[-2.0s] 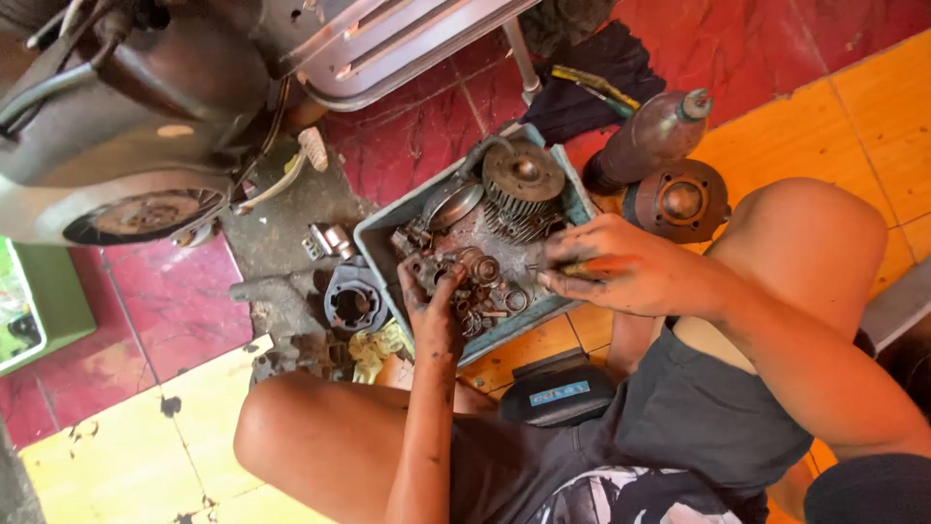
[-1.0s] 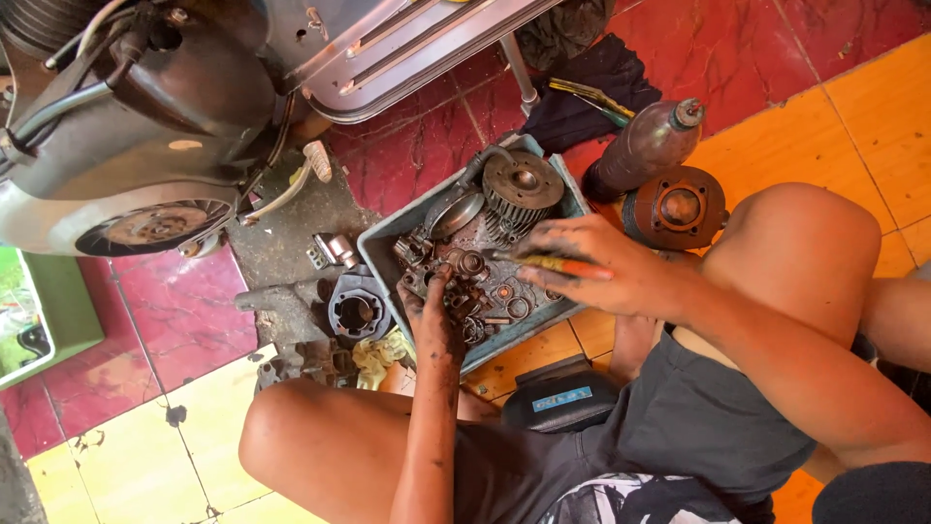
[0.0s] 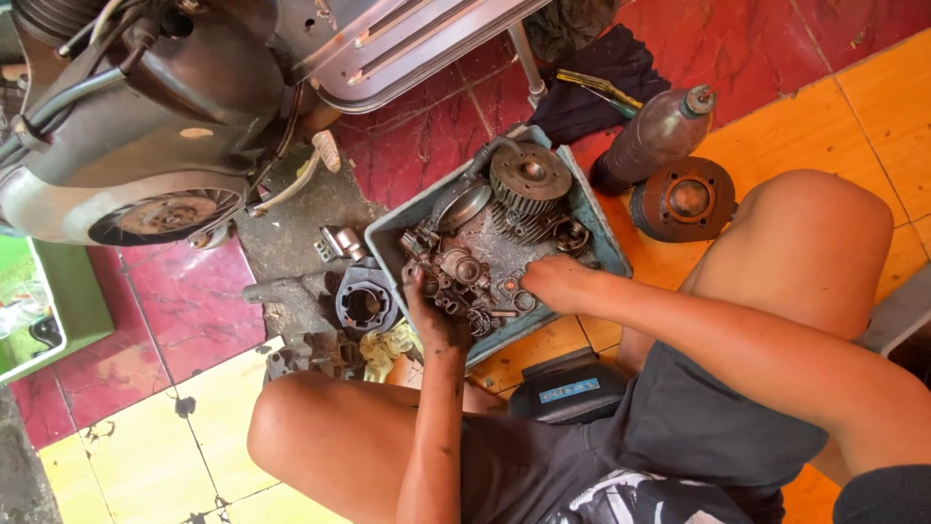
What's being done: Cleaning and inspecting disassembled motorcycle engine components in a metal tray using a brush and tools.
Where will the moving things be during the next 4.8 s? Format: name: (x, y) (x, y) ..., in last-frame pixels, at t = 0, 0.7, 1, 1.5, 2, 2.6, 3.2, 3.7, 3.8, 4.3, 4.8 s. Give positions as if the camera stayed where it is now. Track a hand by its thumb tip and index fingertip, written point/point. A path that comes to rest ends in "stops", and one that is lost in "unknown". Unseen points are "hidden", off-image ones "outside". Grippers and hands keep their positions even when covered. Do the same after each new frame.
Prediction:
metal carburetor: (452, 278) (452, 275) (453, 273) (461, 271) (471, 279) (475, 282) (497, 267) (489, 277) (483, 275) (431, 262) (414, 260)
black-handled screwdriver: hidden hidden hidden hidden hidden hidden hidden (637, 254) (637, 254) (637, 254) (581, 270)
left hand: (418, 272)/(426, 271) (417, 266)/(429, 268) (437, 261)/(404, 268) (463, 269)/(406, 254) (472, 276)/(425, 261) (518, 290)/(458, 262) (544, 310)/(457, 235) (437, 253)/(488, 247) (443, 257)/(485, 255) (394, 249)/(427, 244) (378, 254)/(404, 275)
right hand: (538, 294)/(542, 291) (545, 271)/(547, 274) (560, 275)/(560, 272) (493, 273)/(493, 265) (508, 275)/(515, 264) (503, 261)/(495, 243) (489, 309)/(485, 233) (499, 316)/(483, 259) (501, 315)/(474, 264) (507, 259)/(515, 199) (561, 278)/(564, 282)

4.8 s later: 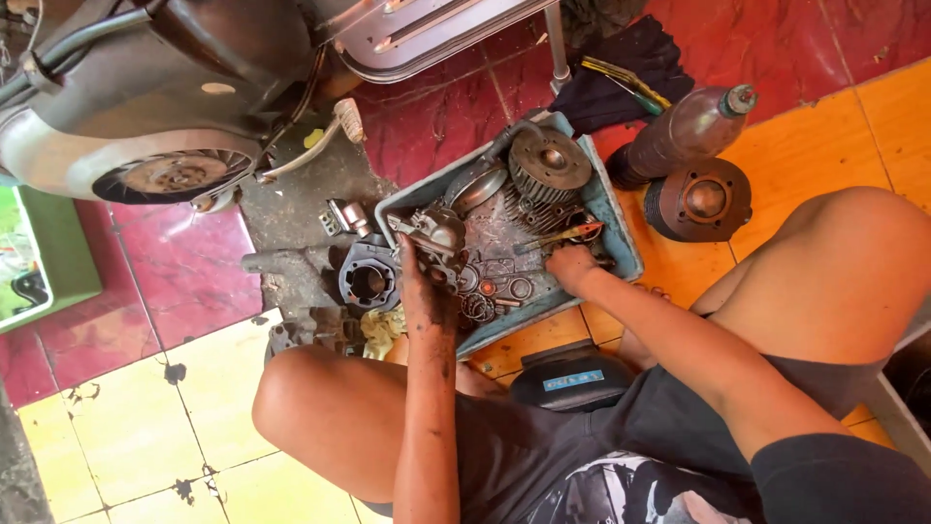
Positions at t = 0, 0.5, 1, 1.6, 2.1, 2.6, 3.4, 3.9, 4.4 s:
metal carburetor: (433, 240) (436, 237) (440, 242) (445, 244) (441, 246) (444, 242) (475, 236) stops
black-handled screwdriver: (601, 263) (563, 268) (661, 216) (638, 249) (635, 255) hidden hidden hidden hidden
left hand: (398, 232)/(420, 255) (407, 235)/(412, 255) (402, 221)/(430, 246) (404, 221)/(431, 251) (398, 225)/(434, 259) (409, 241)/(430, 256) (455, 252)/(430, 230) (410, 240)/(467, 203) (404, 228)/(447, 206)
right hand: (565, 270)/(568, 273) (579, 270)/(584, 269) (663, 245)/(672, 241) (622, 244)/(617, 236) (626, 256)/(627, 259) (629, 229)/(655, 243) (507, 293)/(510, 202) (497, 281)/(503, 197) (481, 276)/(480, 190)

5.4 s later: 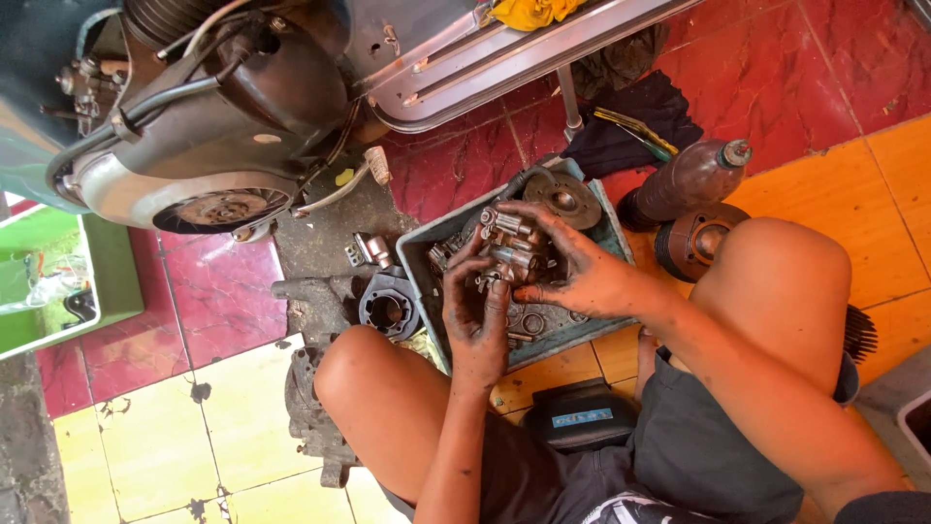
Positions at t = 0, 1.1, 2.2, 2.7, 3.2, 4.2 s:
metal carburetor: (511, 247) (528, 236) (524, 275) (497, 280) (488, 287) (490, 287)
left hand: (497, 281)/(490, 273) (487, 261)/(489, 225) (487, 266)/(500, 249) (463, 239)/(497, 232) (427, 238)/(474, 235) (439, 258)/(486, 236)
right hand: (508, 295)/(494, 212) (547, 260)/(554, 210) (526, 266)/(528, 245) (539, 266)/(524, 243) (525, 291)/(522, 265) (527, 284)/(527, 273)

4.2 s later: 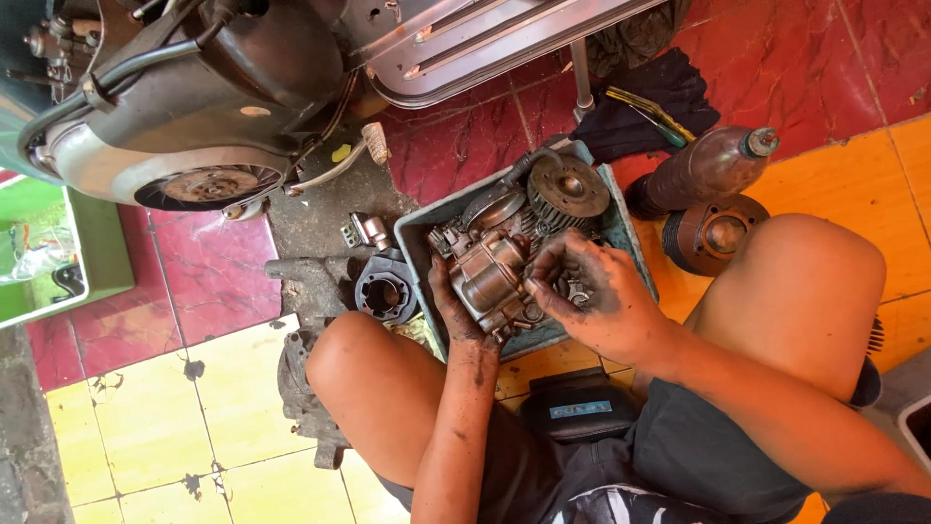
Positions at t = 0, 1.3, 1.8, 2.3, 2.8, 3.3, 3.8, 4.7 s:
metal carburetor: (493, 281) (504, 245) (477, 259) (468, 256) (470, 258) (467, 257) (471, 257) (497, 292)
left hand: (440, 248)/(489, 225) (473, 236)/(506, 222) (444, 241)/(484, 231) (428, 236)/(475, 223) (428, 247)/(470, 230) (432, 245)/(471, 226) (432, 239)/(472, 223) (462, 311)/(510, 241)
right hand: (532, 280)/(533, 269) (509, 295)/(525, 258) (497, 324)/(493, 291) (499, 323)/(469, 269) (496, 340)/(473, 289) (495, 343)/(465, 288) (494, 346)/(471, 292) (535, 305)/(539, 300)

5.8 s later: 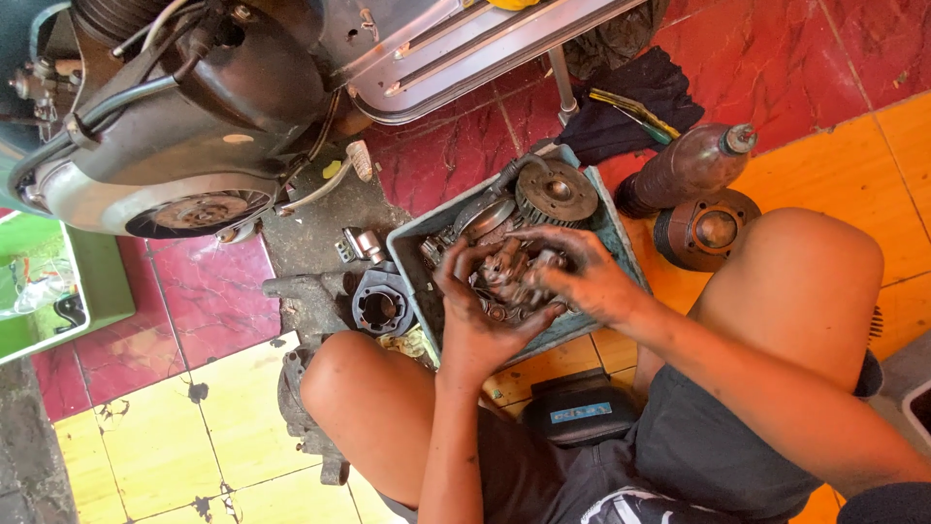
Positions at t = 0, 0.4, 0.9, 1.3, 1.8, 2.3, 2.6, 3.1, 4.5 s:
paintbrush with orange-tipped handle: hidden hidden (555, 269) (542, 243) (544, 262) (549, 266) (552, 277) (560, 244) (578, 257)
metal carburetor: (509, 274) (502, 257) (464, 263) (446, 261) (475, 257) (472, 256) (471, 254) (478, 217) (466, 236)
left hand: (561, 307)/(474, 242) (477, 249)/(486, 229) (439, 271)/(472, 233) (421, 265)/(443, 238) (452, 253)/(482, 246) (451, 249)/(481, 236) (455, 248)/(484, 246) (468, 206)/(491, 199) (445, 228)/(477, 212)
right hand: (528, 275)/(527, 236) (529, 226)/(533, 192) (597, 274)/(573, 257) (546, 253)/(545, 237) (538, 276)/(540, 271) (544, 279)/(541, 272) (546, 299)/(539, 288) (571, 258)/(574, 255) (563, 298)/(548, 286)

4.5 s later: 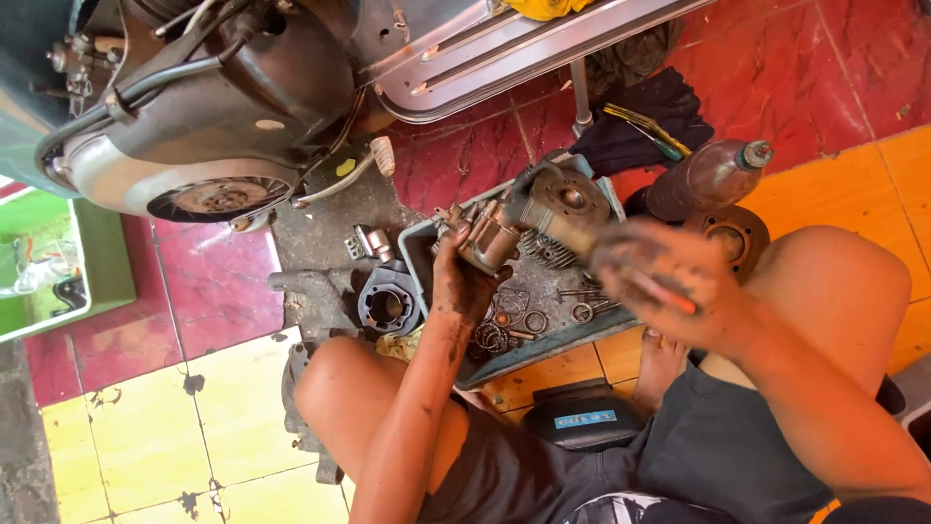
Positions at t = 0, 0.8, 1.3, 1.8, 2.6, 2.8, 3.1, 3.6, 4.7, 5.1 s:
paintbrush with orange-tipped handle: (604, 258) (605, 266) (614, 251) (615, 257) (587, 287) (579, 284) (552, 289) (546, 294) (571, 261) (605, 252)
left hand: (464, 228)/(494, 216) (482, 230)/(490, 229) (476, 246)/(480, 227) (489, 248)/(480, 228) (473, 228)/(489, 232) (480, 222)/(489, 236) (472, 222)/(477, 240) (478, 209)/(491, 225) (492, 222)/(473, 243) (488, 218)/(470, 245)
right hand: (587, 298)/(572, 285) (588, 283)/(591, 279) (601, 231)/(608, 228) (612, 239)/(620, 236) (575, 305)/(561, 283) (576, 297)/(568, 292) (552, 317)/(538, 300) (575, 354)/(540, 303) (588, 294)/(568, 282) (602, 264)/(602, 257)

